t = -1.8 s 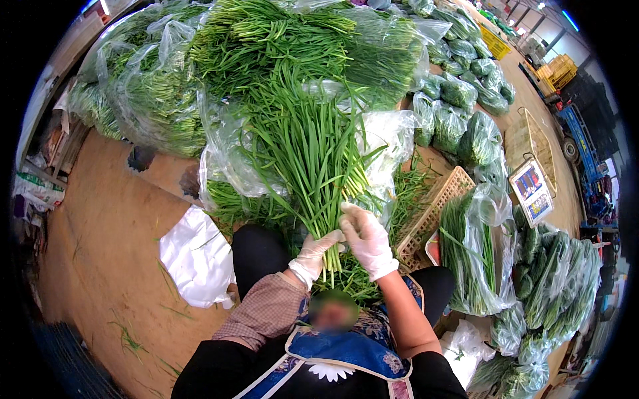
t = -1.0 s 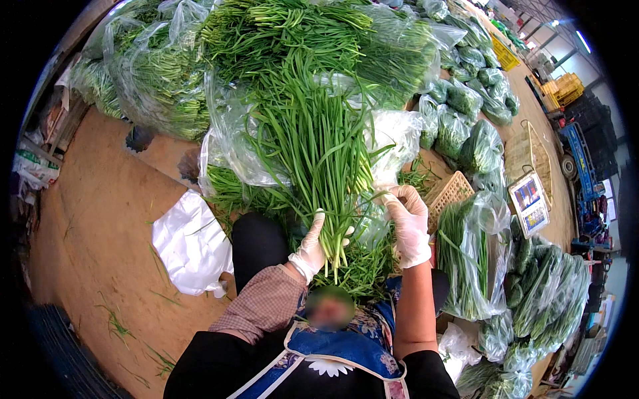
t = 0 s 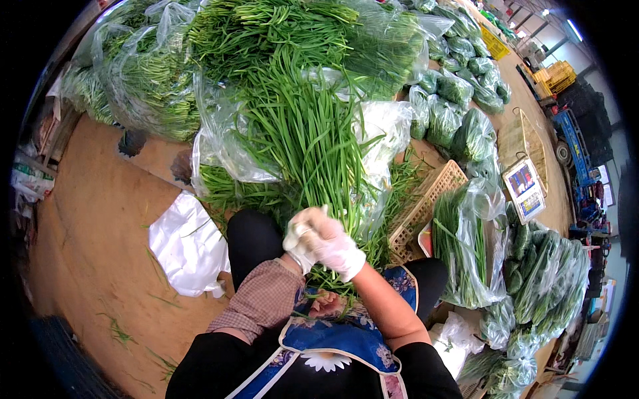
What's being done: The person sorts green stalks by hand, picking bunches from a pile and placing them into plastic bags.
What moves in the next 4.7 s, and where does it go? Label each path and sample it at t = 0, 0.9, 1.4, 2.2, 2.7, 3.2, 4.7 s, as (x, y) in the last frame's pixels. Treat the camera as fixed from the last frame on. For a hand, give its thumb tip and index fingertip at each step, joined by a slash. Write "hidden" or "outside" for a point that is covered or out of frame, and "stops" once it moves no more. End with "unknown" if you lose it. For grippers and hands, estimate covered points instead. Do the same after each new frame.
bunch of green stalks: (319, 165) (313, 172) (315, 171) (309, 157) (320, 149) (420, 177) (483, 244)
left hand: (322, 211)/(335, 206) (319, 217)/(332, 215) (326, 217)/(331, 216) (327, 216)/(337, 212) (351, 214)/(362, 206) (445, 222)/(451, 195) (345, 233)/(346, 226)
right hand: (305, 221)/(300, 223) (356, 192)/(357, 194) (356, 241)/(364, 230) (346, 248)/(349, 239) (337, 232)/(374, 193) (462, 221)/(483, 193) (430, 218)/(432, 203)

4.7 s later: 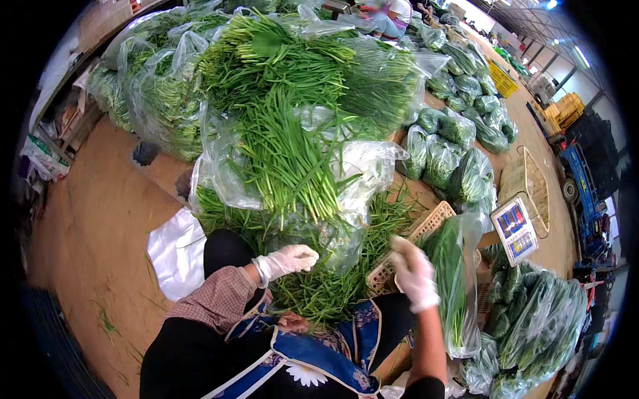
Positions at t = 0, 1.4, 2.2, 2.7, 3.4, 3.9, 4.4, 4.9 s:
bunch of green stalks: (300, 170) (315, 176) (289, 182) (294, 186) stops
left hand: (314, 262)/(319, 257) (315, 230)/(322, 218) (293, 241)/(309, 232) (293, 235)/(304, 234) (300, 239)/(304, 239) (298, 238)/(304, 237) (295, 234)/(308, 237) (306, 246)/(307, 240)
right hand: (396, 256)/(399, 240) (327, 225)/(324, 219) (297, 260)/(304, 234) (310, 241)/(312, 231) (308, 240)/(311, 244) (299, 262)/(308, 271) (330, 243)/(344, 236) (302, 265)/(307, 278)

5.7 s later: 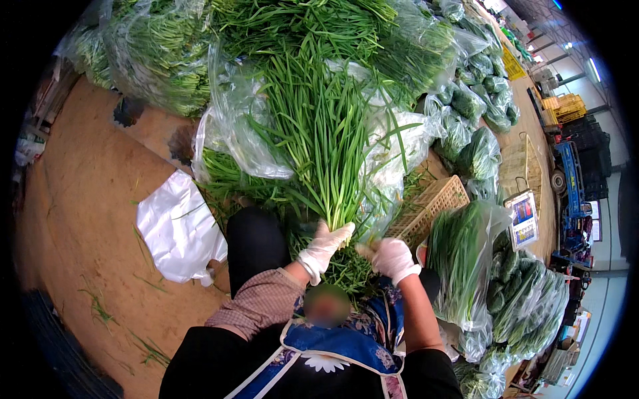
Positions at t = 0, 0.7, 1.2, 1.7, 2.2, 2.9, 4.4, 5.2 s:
bunch of green stalks: (329, 155) (327, 158) (329, 155) (368, 154) (320, 154) (323, 166) (490, 212) (482, 276)
clear plastic bag of stalks: (465, 262) (465, 262) (465, 262) (465, 262) (465, 262) (465, 262) (456, 279) (459, 261)
left hand: (350, 225)/(341, 215) (328, 206)/(346, 209) (332, 209)/(337, 209) (355, 211)/(361, 200) (329, 214)/(336, 208) (331, 231)/(347, 225) (482, 180)/(497, 175) (396, 243)/(403, 235)
right hand: (353, 252)/(367, 254) (355, 197)/(356, 198) (395, 220)/(395, 221) (377, 218)/(381, 198) (400, 204)/(400, 193) (376, 229)/(371, 220) (485, 267)/(501, 249) (466, 266)/(479, 249)

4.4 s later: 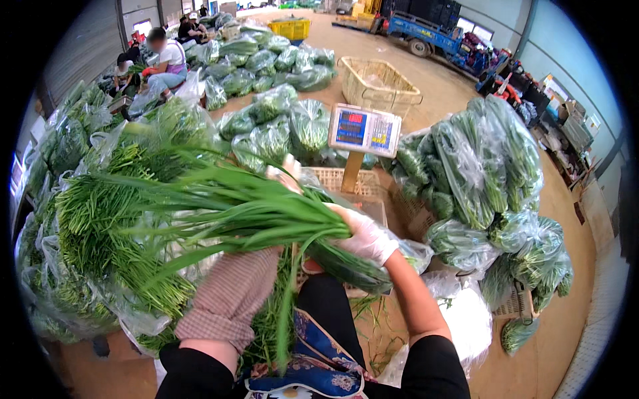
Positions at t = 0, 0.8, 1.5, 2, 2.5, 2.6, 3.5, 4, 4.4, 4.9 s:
bunch of green stalks: (250, 214) (339, 245) hidden hidden hidden hidden hidden hidden hidden hidden
bunch of green stalks: hidden (165, 269) (165, 269) (165, 269) (165, 269) (165, 269) (159, 257) (196, 254) (182, 252) (165, 217)
clear plastic bag of stalks: (359, 254) (356, 235) stops
left hand: (257, 183)/(267, 161) (248, 296)/(249, 286) (173, 311)/(175, 305) (184, 315)/(182, 307) (169, 312)/(176, 309) (170, 312)/(177, 308) (154, 305)/(156, 307) (162, 303)/(164, 301) (171, 316)/(174, 312) (187, 313)/(190, 310)
right hand: (329, 238)/(325, 206) (314, 256)/(311, 230) (193, 259)/(197, 257) (177, 288)/(168, 276) (220, 327)/(216, 312) (214, 319)/(223, 292) (190, 279)/(176, 252) (220, 261)/(223, 254) (212, 286)/(208, 248) (203, 239)/(204, 222)

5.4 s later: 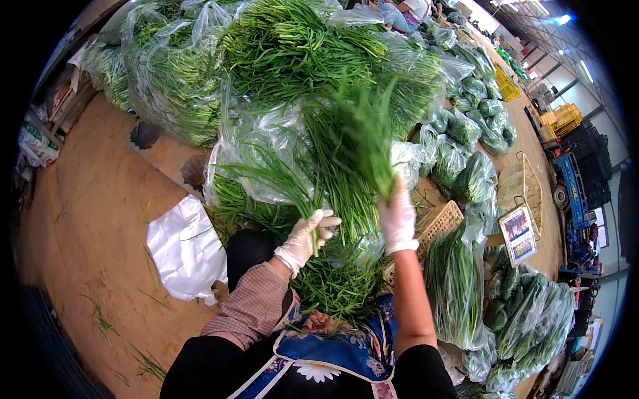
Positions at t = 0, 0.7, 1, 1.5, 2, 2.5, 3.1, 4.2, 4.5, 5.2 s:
bunch of green stalks: (367, 140) (305, 163) (321, 140) (332, 205) (326, 208) (326, 204) (325, 197) stops
left hand: (318, 212)/(330, 212) (311, 219)/(319, 205) (330, 233)/(343, 222) (319, 251)/(337, 255) (328, 259)/(333, 258) (327, 255)/(335, 255) (321, 251)/(328, 250) (321, 246)/(337, 252) (313, 243)/(330, 247) (325, 256)/(335, 254)
right hand: (383, 200)/(397, 170) (345, 207)/(358, 180) (352, 216)/(367, 190) (362, 252)/(362, 242) (340, 263)/(344, 259) (330, 271)/(335, 269) (332, 262)/(335, 258) (382, 296)/(388, 288) (322, 264)/(329, 250) (332, 278)/(331, 278)

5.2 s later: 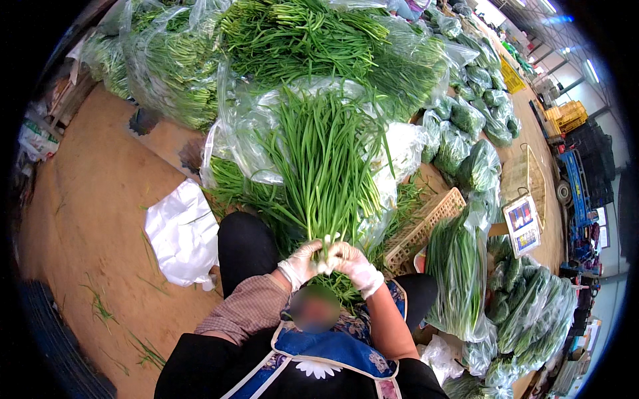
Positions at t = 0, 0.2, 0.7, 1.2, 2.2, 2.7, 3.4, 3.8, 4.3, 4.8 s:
bunch of green stalks: (324, 175) (325, 173) (323, 180) (324, 170) (321, 174) (314, 172) (317, 161) (320, 157) (321, 172) (322, 175)
left hand: (322, 239)/(333, 237) (330, 246)/(336, 243) (327, 239)/(334, 234) (329, 242)/(333, 234) (306, 226)/(333, 233) (323, 232)/(331, 231) (330, 236)/(329, 226) (306, 227)/(329, 225) (317, 225)/(335, 232) (314, 225)/(320, 221)
right hand: (329, 261)/(328, 261) (334, 288)/(332, 287) (351, 244)/(359, 242) (325, 270)/(323, 268) (337, 239)/(349, 223) (331, 218)/(330, 197) (317, 212)/(323, 209) (304, 244)/(301, 231) (333, 280)/(325, 270) (333, 240)/(340, 232)

